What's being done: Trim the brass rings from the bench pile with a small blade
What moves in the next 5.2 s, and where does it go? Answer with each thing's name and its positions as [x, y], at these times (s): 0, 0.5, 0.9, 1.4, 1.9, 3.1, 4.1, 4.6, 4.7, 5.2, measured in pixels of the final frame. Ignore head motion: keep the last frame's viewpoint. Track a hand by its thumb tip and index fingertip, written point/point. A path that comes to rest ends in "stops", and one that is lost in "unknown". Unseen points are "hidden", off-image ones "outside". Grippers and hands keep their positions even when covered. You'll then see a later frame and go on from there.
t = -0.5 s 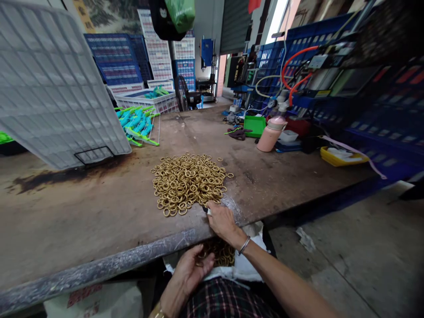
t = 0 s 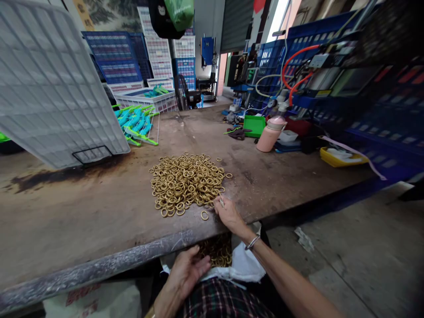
small trimming blade: [221, 202] [218, 213] [215, 223] [214, 223] [206, 232] [202, 236] [203, 221] [211, 222] [209, 224] [205, 227]
brass ring: [205, 216] [202, 222] [200, 227] [203, 229] [202, 230] [198, 234] [194, 241] hidden hidden hidden
brass ring: hidden hidden [205, 215] [205, 215] [205, 215] [205, 215] [204, 214] [197, 224] [195, 227] [194, 233]
left hand: [199, 246]/[197, 246] [201, 237]/[199, 236] [200, 228]/[201, 232] [204, 230]/[204, 238] [200, 230]/[201, 238] [197, 233]/[197, 241] [192, 233]/[193, 237] [192, 228]/[191, 222] [193, 227]/[194, 224] [194, 232]/[195, 240]

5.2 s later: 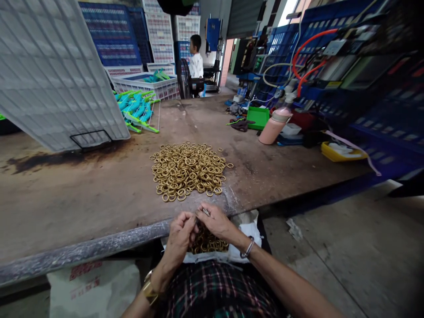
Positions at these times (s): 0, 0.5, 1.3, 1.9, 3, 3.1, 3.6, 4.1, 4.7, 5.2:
small trimming blade: [205, 211] [200, 221] [209, 199] [212, 202] [203, 214] [199, 217] [198, 217] [207, 206] [222, 194] [220, 194]
brass ring: [196, 216] [198, 217] [189, 237] [186, 226] hidden hidden hidden hidden hidden hidden
brass ring: [209, 193] [209, 193] [206, 197] [203, 201] [195, 213] [195, 214] [195, 213] [202, 218] [187, 229] [187, 232]
left hand: [196, 215]/[196, 223] [197, 217]/[195, 224] [193, 217]/[194, 223] [191, 210]/[190, 209] [194, 212]/[193, 220] [194, 212]/[194, 221] [196, 212]/[193, 223] [199, 219]/[198, 228] [191, 215]/[192, 214] [191, 213]/[190, 221]
right hand: [197, 211]/[200, 219] [203, 223]/[198, 223] [214, 201]/[211, 196] [207, 200]/[205, 202] [201, 215]/[198, 217] [203, 220]/[198, 219] [204, 220]/[197, 216] [212, 209]/[208, 205] [225, 195]/[222, 191] [222, 195]/[219, 190]

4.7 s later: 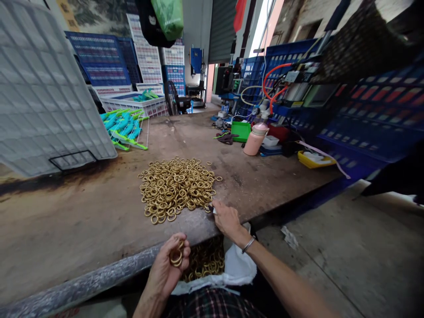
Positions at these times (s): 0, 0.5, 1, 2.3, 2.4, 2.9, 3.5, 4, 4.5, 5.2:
small trimming blade: [213, 209] [211, 210] [208, 220] [193, 226] [193, 226] [187, 238] [210, 209] [209, 209] [194, 232] [194, 228]
brass ring: [207, 209] [208, 209] [198, 217] [183, 234] [183, 234] [182, 236] [181, 249] [177, 261] hidden hidden
brass ring: hidden hidden hidden [206, 208] [206, 208] [206, 208] [206, 210] [206, 211] [179, 236] [181, 237]
left hand: [182, 238]/[183, 235] [181, 236]/[181, 244] [186, 232]/[184, 226] [184, 236]/[183, 243] [183, 236]/[183, 244] [182, 235]/[181, 244] [183, 237]/[186, 250] [183, 238]/[182, 243] [180, 236]/[180, 239] [182, 237]/[184, 240]
right hand: [216, 210]/[213, 206] [213, 211]/[210, 205] [204, 219]/[199, 219] [185, 229]/[185, 236] [186, 229]/[184, 235] [192, 243]/[185, 241] [209, 212]/[209, 208] [211, 212]/[209, 208] [186, 233]/[185, 234] [184, 230]/[186, 236]

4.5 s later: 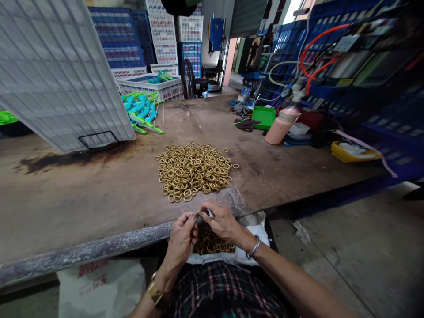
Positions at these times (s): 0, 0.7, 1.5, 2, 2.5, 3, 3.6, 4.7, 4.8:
small trimming blade: [210, 213] [210, 210] [204, 218] [206, 220] [247, 167] [239, 163] [213, 215] [205, 220] [205, 221]
brass ring: [199, 214] [200, 215] [200, 217] [205, 217] [209, 220] hidden hidden hidden hidden
brass ring: [236, 166] [236, 166] [236, 166] [236, 166] [236, 166] [237, 166] [203, 215] stops
left hand: [197, 214]/[196, 218] [199, 216]/[200, 219] [199, 217]/[196, 224] [201, 221]/[199, 230] [206, 215]/[205, 223] unknown
right hand: [202, 213]/[201, 214] [201, 210]/[202, 216] [206, 221]/[202, 224] [210, 222]/[204, 221] [246, 170]/[243, 167] [239, 166]/[238, 164] [206, 213]/[206, 215] [209, 224]/[203, 224] [208, 223]/[203, 223]

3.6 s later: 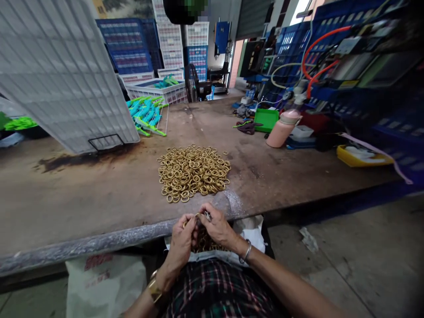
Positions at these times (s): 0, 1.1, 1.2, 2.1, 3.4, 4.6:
small trimming blade: [207, 216] [200, 220] [200, 221] [187, 197] [199, 202] [205, 203]
brass ring: [197, 216] [196, 216] [196, 216] [185, 225] hidden hidden
brass ring: hidden hidden hidden [184, 198] [191, 207] [196, 209]
left hand: [197, 216]/[197, 220] [196, 216]/[196, 223] [197, 216]/[196, 223] [188, 218]/[189, 223] [190, 207]/[191, 211] [194, 210]/[195, 216]
right hand: [201, 214]/[201, 215] [204, 224]/[199, 224] [204, 224]/[199, 223] [188, 199]/[187, 192] [192, 201]/[192, 209] [197, 202]/[195, 211]

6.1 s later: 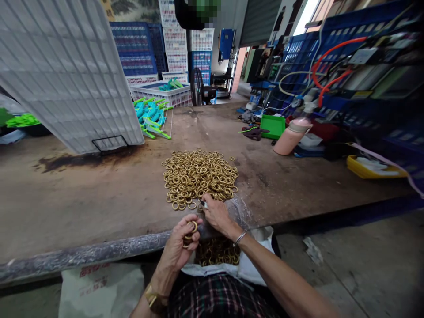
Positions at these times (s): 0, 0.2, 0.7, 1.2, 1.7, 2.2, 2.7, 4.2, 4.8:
small trimming blade: [205, 204] [211, 210] [211, 220] [211, 217] [205, 226] [203, 227] [201, 209] [225, 218] [223, 225]
brass ring: [201, 208] [199, 210] [198, 219] [201, 221] [201, 221] [200, 222] [206, 267] hidden hidden
left hand: [195, 224]/[195, 219] [190, 221]/[190, 215] [196, 219]/[198, 226] [200, 223]/[202, 229] [200, 222]/[201, 231] [199, 223]/[199, 233] [214, 250]/[215, 260] [211, 238]/[208, 226] [215, 229]/[213, 236]
right hand: [205, 205]/[202, 203] [204, 208]/[203, 210] [201, 217]/[202, 221] [202, 216]/[202, 222] [209, 230]/[203, 228] [208, 229]/[203, 225] [206, 211]/[203, 207] [216, 225]/[214, 223] [214, 224]/[214, 233]

